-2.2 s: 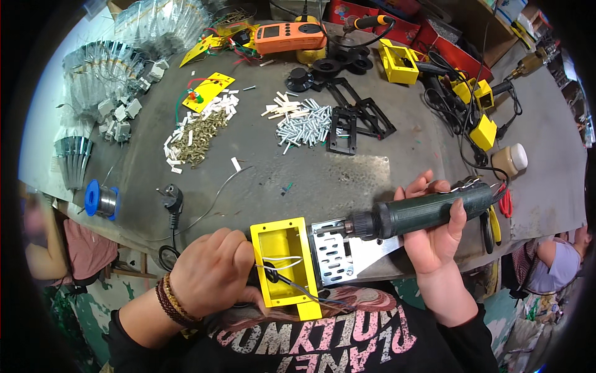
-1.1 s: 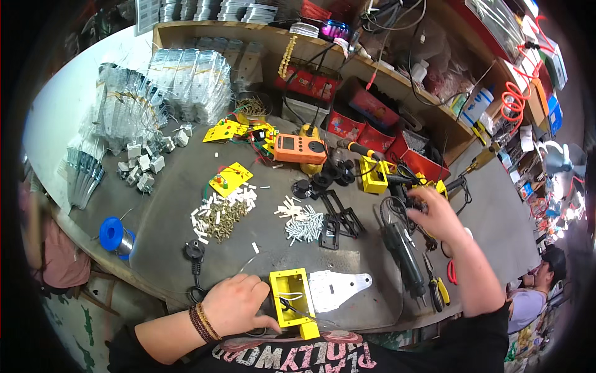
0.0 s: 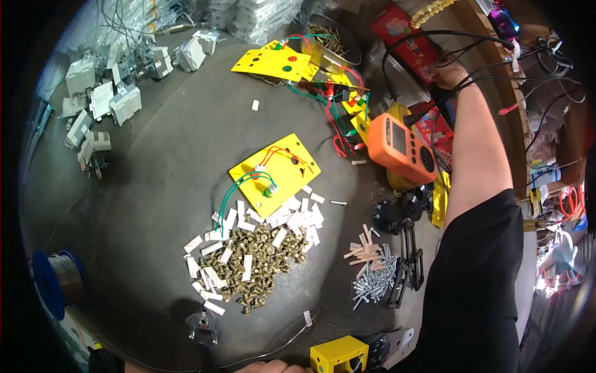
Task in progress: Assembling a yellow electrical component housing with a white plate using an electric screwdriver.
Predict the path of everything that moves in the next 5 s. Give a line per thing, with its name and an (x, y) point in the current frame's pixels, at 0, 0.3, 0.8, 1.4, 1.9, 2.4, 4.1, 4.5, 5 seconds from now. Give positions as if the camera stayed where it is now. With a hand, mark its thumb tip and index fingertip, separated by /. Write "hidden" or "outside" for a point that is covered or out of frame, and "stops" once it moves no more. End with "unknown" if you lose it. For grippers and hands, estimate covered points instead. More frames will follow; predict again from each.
dark green electric screwdriver: hidden hidden hidden hidden hidden hidden (448, 309) outside outside
yellow housing with white plate and corded handle: (352, 356) (351, 356) (352, 356) (351, 355) (352, 356) (353, 356) (344, 362) (343, 368) (341, 366)
left hand: outside outside/(308, 372) outside outside outside outside outside outside outside
right hand: (423, 64)/(428, 61) (426, 59)/(429, 62) (431, 59)/(432, 62) (429, 62)/(434, 64) (434, 59)/(437, 57) (447, 51)/(442, 51) (428, 309)/(448, 290) (478, 352)/(484, 323) (440, 356)/(441, 329)

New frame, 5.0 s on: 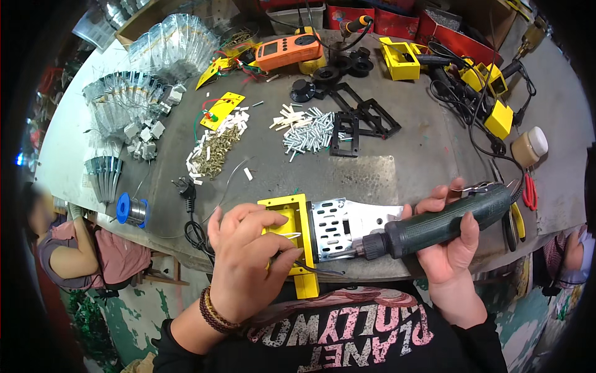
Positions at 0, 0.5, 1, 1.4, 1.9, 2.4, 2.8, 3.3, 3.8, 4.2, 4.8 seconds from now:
dark green electric screwdriver: (438, 225) (431, 230) (432, 231) (428, 233) (429, 236) (428, 245) (428, 242) (427, 243) (426, 241) stops
left hand: (285, 253)/(281, 250) (293, 261)/(292, 259) (290, 258)/(290, 256) (290, 258)/(290, 255) (290, 258)/(291, 257) (309, 297)/(293, 259) (318, 291)/(293, 263) (320, 294)/(293, 260) (301, 284)/(290, 259) (281, 268)/(286, 255) (282, 267)/(289, 255)
right hand: (472, 220)/(460, 180) (462, 225)/(452, 184) (462, 229)/(454, 187) (458, 237)/(453, 192) (457, 248)/(453, 194) (460, 267)/(452, 204) (457, 261)/(451, 217) (457, 261)/(453, 219) (456, 255)/(446, 198) (454, 254)/(445, 192) (456, 246)/(445, 189)

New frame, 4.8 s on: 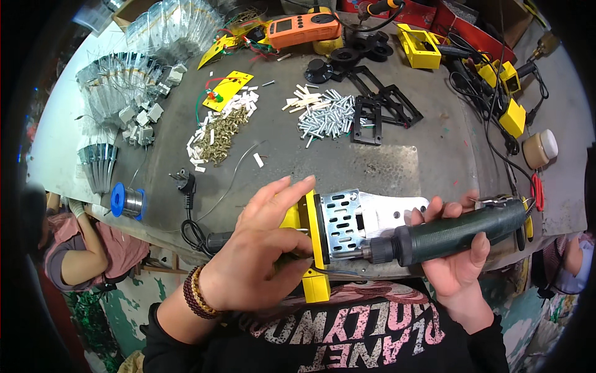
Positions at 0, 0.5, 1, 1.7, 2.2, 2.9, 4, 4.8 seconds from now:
dark green electric screwdriver: (449, 235) (448, 233) (454, 221) (450, 238) (452, 231) (447, 242) stops
right hand: (482, 245)/(471, 186) (484, 238)/(471, 186) (515, 222)/(472, 170) (512, 246)/(480, 188) (523, 236)/(469, 175) (503, 249)/(480, 204) (503, 249)/(484, 212) (500, 256)/(486, 210)

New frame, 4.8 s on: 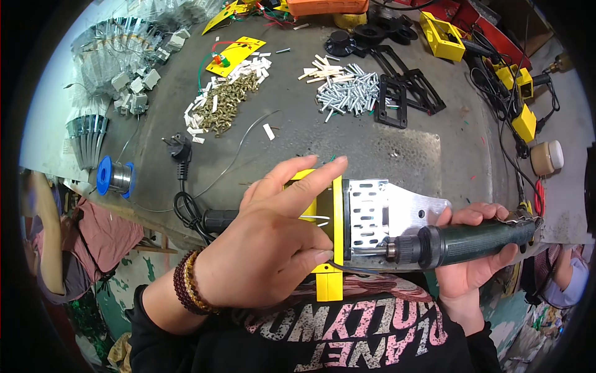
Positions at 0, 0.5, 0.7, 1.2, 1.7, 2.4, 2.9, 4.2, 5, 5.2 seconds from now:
left hand: (318, 263)/(317, 250) (317, 256)/(315, 243) (313, 252)/(313, 244) (311, 255)/(316, 245) (309, 255)/(312, 247) (308, 256)/(314, 246) (312, 255)/(318, 247) (315, 262)/(316, 249) (325, 288)/(313, 249) (326, 287)/(314, 248)

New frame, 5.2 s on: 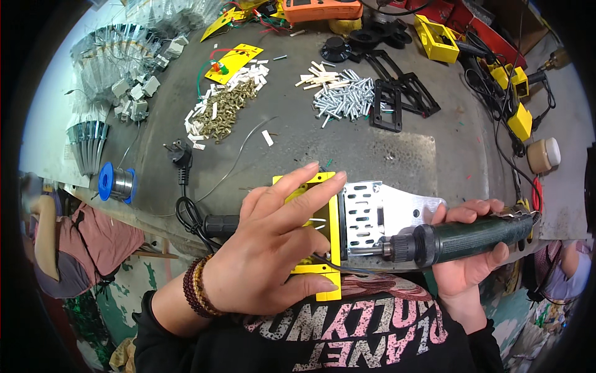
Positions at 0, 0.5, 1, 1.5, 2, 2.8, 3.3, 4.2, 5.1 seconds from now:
left hand: (326, 288)/(314, 250) (315, 261)/(317, 250) (307, 258)/(313, 250) (305, 258)/(310, 251) (304, 255)/(312, 246) (305, 261)/(313, 249) (304, 262)/(312, 248) (309, 271)/(308, 268) (320, 262)/(308, 259)
right hand: (505, 260)/(501, 205) (505, 255)/(499, 199) (501, 263)/(496, 216) (499, 266)/(494, 226) (528, 248)/(493, 179) (510, 256)/(495, 216) (504, 257)/(493, 220) (500, 253)/(494, 203) (501, 261)/(497, 204)

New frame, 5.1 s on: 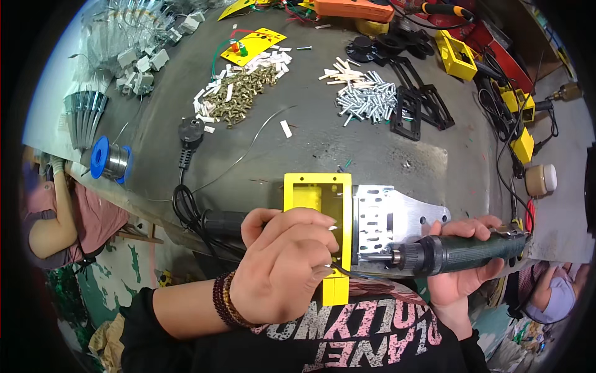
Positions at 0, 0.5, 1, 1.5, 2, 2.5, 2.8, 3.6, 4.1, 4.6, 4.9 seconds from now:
dark green electric screwdriver: (466, 253) (464, 253) (467, 258) (467, 253) (537, 263) (545, 235) (550, 257) (535, 251) (495, 248) (461, 229) (463, 229)
yellow housing with white plate and corded handle: (342, 226) (342, 223) (341, 226) (339, 225) (346, 222) (361, 233) (335, 222) stops
left hand: (333, 264)/(320, 260) (336, 265)/(325, 264) (331, 263)/(323, 264) (325, 263)/(328, 262) (321, 210)/(326, 204) (348, 241)/(365, 185) (316, 303)/(323, 250) (319, 291)/(330, 257) (325, 293)/(324, 258) (339, 297)/(321, 258) (340, 296)/(321, 257)
right hand: (500, 273)/(500, 220) (500, 275)/(496, 243) (502, 281)/(499, 246) (504, 272)/(498, 235) (555, 282)/(560, 222) (540, 242)/(545, 205) (560, 274)/(585, 201) (569, 275)/(577, 193) (540, 239)/(531, 208) (507, 218)/(495, 192) (505, 221)/(494, 198)

